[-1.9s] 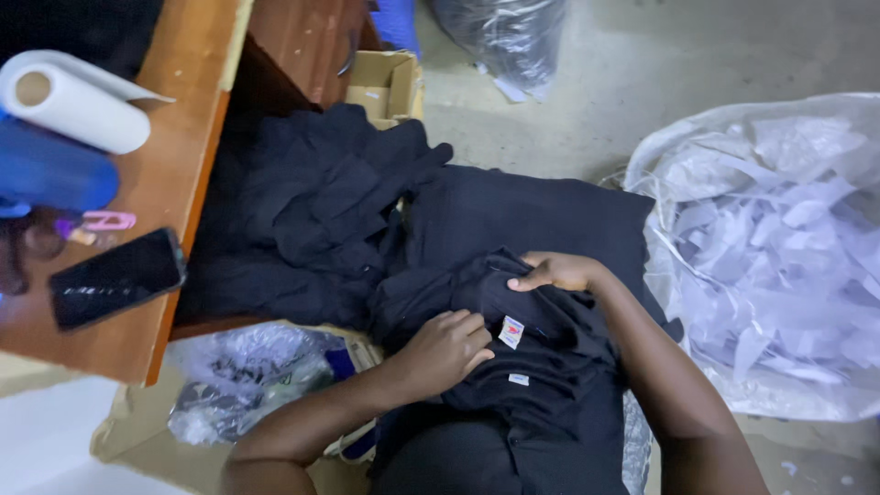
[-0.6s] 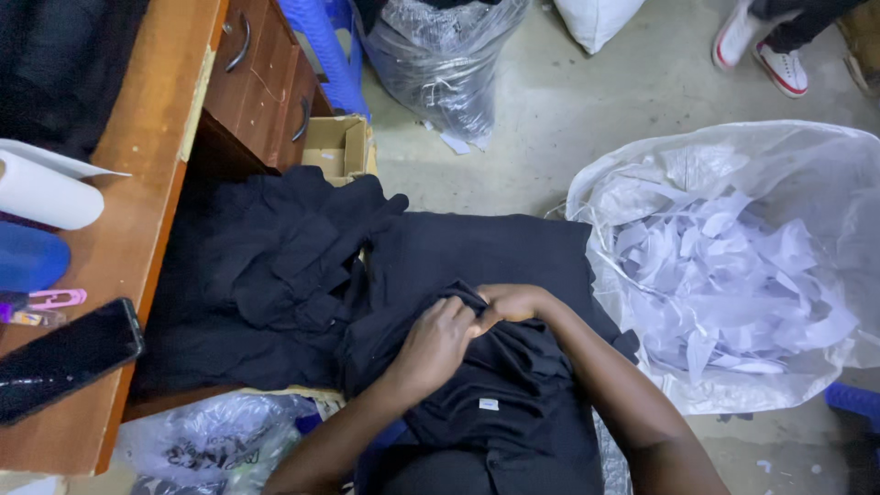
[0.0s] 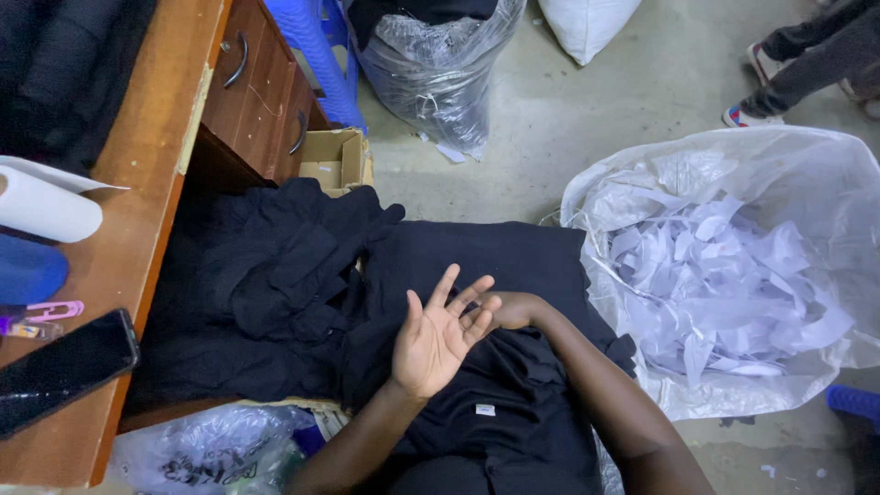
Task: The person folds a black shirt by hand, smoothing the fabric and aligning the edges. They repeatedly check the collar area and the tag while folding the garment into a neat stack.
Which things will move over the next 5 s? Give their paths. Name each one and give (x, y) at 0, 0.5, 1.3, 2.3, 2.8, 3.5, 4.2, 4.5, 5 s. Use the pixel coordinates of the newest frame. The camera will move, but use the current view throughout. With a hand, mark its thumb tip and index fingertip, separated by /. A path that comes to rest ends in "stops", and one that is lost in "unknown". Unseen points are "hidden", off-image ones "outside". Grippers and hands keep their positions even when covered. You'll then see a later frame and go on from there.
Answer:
stack of black shirts: (492, 346) (487, 352) (484, 351) (470, 335) (461, 334) (466, 346) (467, 342) (474, 342) (477, 342)
left hand: (407, 298)/(460, 272) (396, 271)/(455, 237) (385, 248)/(439, 224) (445, 360)/(432, 316) (450, 396)/(458, 396) (445, 403)/(446, 392) (449, 410)/(459, 385) (455, 402)/(466, 375) (455, 399)/(463, 376)
right hand: (475, 342)/(465, 334) (466, 354)/(456, 340) (466, 349)/(458, 344) (480, 293)/(451, 312) (458, 299)/(450, 314) (459, 321)/(446, 329) (459, 325)/(443, 335) stops

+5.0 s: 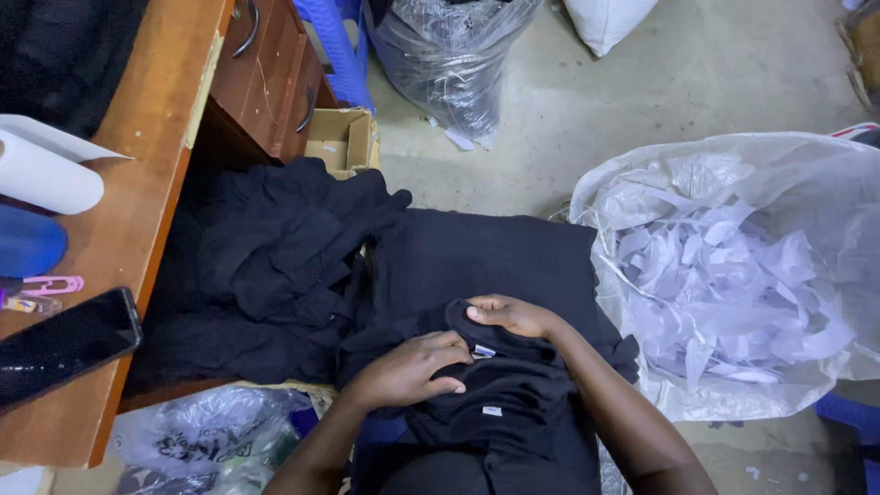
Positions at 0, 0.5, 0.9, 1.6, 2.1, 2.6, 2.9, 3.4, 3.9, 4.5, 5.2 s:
stack of black shirts: (490, 340) (493, 341) (482, 340) (498, 345) (496, 347) (498, 350) (484, 341) (478, 337) (479, 353) (484, 356) (497, 360)
left hand: (466, 397)/(474, 373) (473, 399)/(487, 369) (568, 445)/(596, 334) (483, 344)/(495, 325) (480, 360)/(490, 332) (477, 358)/(490, 341) (450, 379)/(453, 384) (454, 404)/(462, 390) (459, 332)/(456, 331) (478, 328)/(461, 330) (529, 344)/(530, 327)
right hand: (469, 320)/(451, 331) (469, 319)/(454, 332) (474, 321)/(454, 331) (475, 321)/(461, 320) (473, 327)/(460, 324) (470, 327)/(458, 328) (480, 303)/(461, 318) (463, 317)/(458, 325) (451, 341)/(454, 332) (468, 353)/(455, 337) (479, 347)/(472, 333)

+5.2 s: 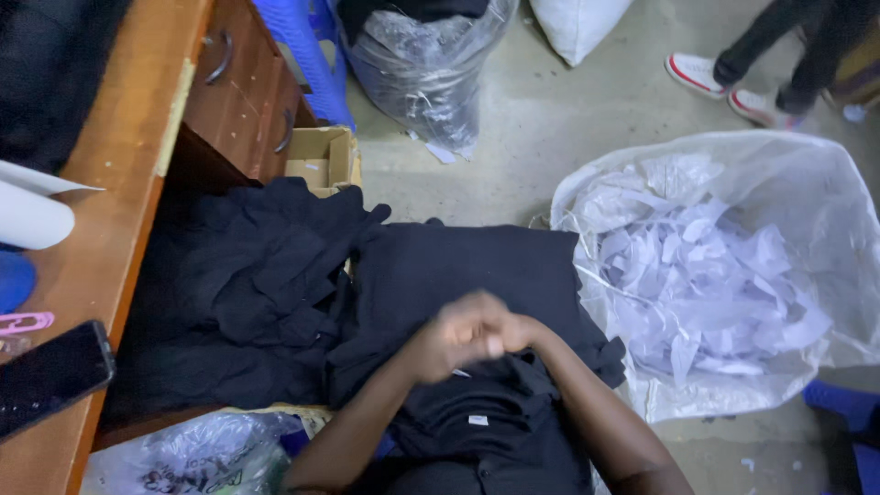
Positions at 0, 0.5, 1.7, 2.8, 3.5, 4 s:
stack of black shirts: (481, 368) (478, 361) (476, 358) (457, 352) (465, 361) (471, 369)
left hand: (505, 351)/(505, 333) (482, 273)/(458, 212) (397, 201)/(421, 222) (430, 362)/(421, 339) (435, 392)/(429, 381) (444, 399)/(423, 395)
right hand: (462, 357)/(455, 342) (452, 354)/(438, 346) (451, 353)/(431, 343) (469, 333)/(429, 342) (497, 378)/(473, 363) (522, 393)/(507, 385)

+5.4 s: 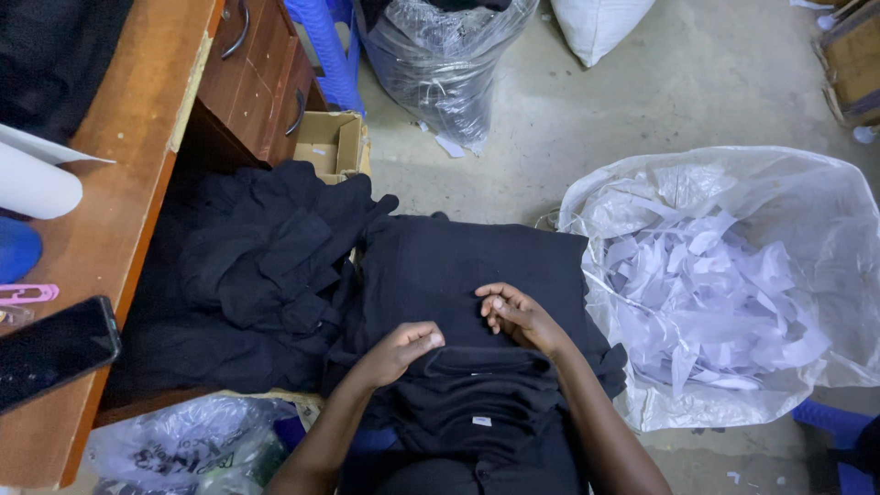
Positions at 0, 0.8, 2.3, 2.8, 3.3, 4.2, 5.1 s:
left hand: (443, 342)/(438, 360) (443, 360)/(437, 377) (470, 417)/(462, 413) (449, 395)/(445, 391) (459, 397)/(444, 390) (469, 339)/(456, 342) (468, 362)/(462, 359)
right hand: (496, 310)/(479, 300) (656, 407)/(611, 393) (480, 355)/(460, 345) (468, 332)/(457, 339) (471, 344)/(465, 344) (467, 363)/(453, 336) (468, 359)/(465, 337)

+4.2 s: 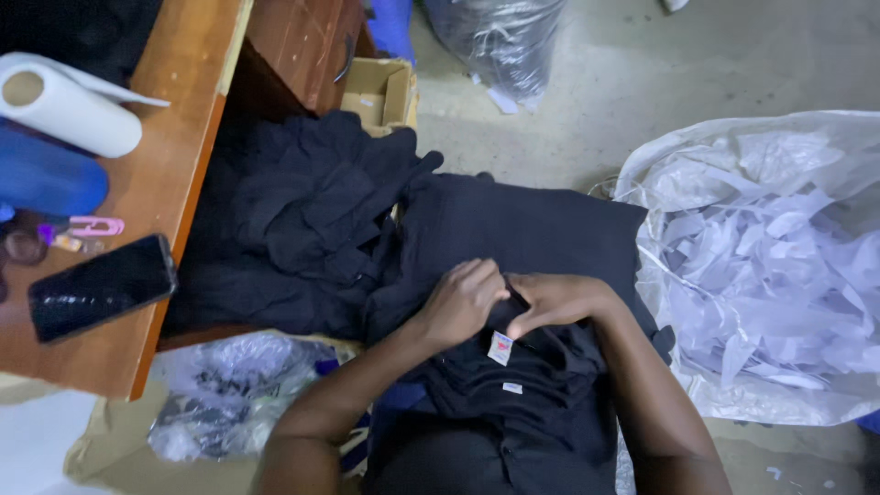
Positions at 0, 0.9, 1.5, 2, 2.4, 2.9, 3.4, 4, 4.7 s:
stack of black shirts: (506, 319) (516, 324) (507, 329) (503, 326) (499, 324) (523, 329) (509, 341) (506, 325) (502, 324)
left hand: (510, 304)/(495, 306) (507, 327)/(501, 324) (512, 312)/(500, 311) (502, 327)/(489, 333) (503, 388)/(489, 385) (526, 352)/(513, 341) (528, 320)/(518, 318) (510, 375)/(509, 365) (510, 390)/(503, 380)
right hand: (506, 329)/(492, 299) (507, 324)/(505, 301) (501, 333)/(498, 299) (496, 351)/(492, 281) (502, 333)/(482, 298) (501, 339)/(501, 300) (507, 353)/(501, 284) (501, 340)/(480, 289) (502, 319)/(492, 289)

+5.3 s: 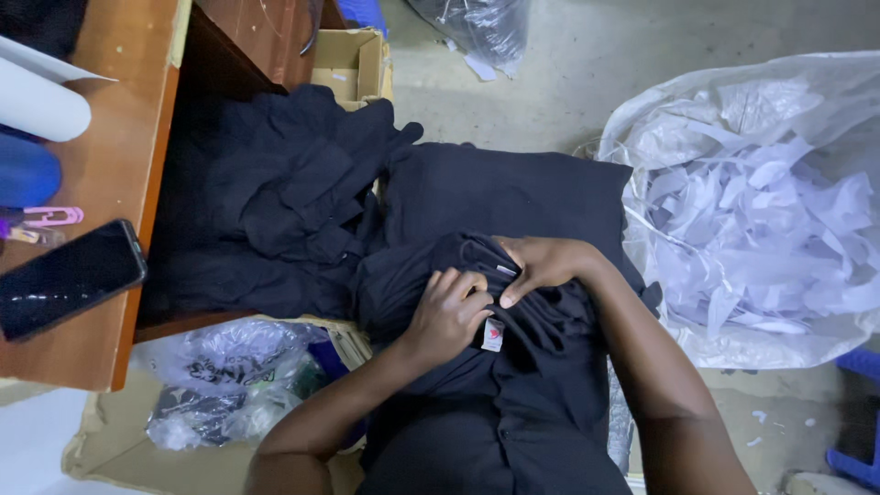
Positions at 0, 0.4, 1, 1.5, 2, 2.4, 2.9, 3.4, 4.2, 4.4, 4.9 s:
left hand: (493, 317)/(488, 310) (494, 332)/(492, 321) (474, 392)/(473, 388) (483, 397)/(482, 390) (474, 344)/(488, 346) (478, 349)/(492, 349) (448, 395)/(456, 397) (496, 382)/(517, 394) (512, 384)/(550, 402) stops
right hand: (492, 319)/(476, 255) (492, 314)/(473, 259) (502, 312)/(479, 272) (503, 313)/(480, 275) (494, 314)/(472, 258) (490, 312)/(483, 272) (488, 313)/(473, 261) (486, 312)/(471, 257) (482, 314)/(469, 253) (485, 312)/(472, 250) (481, 315)/(471, 258)

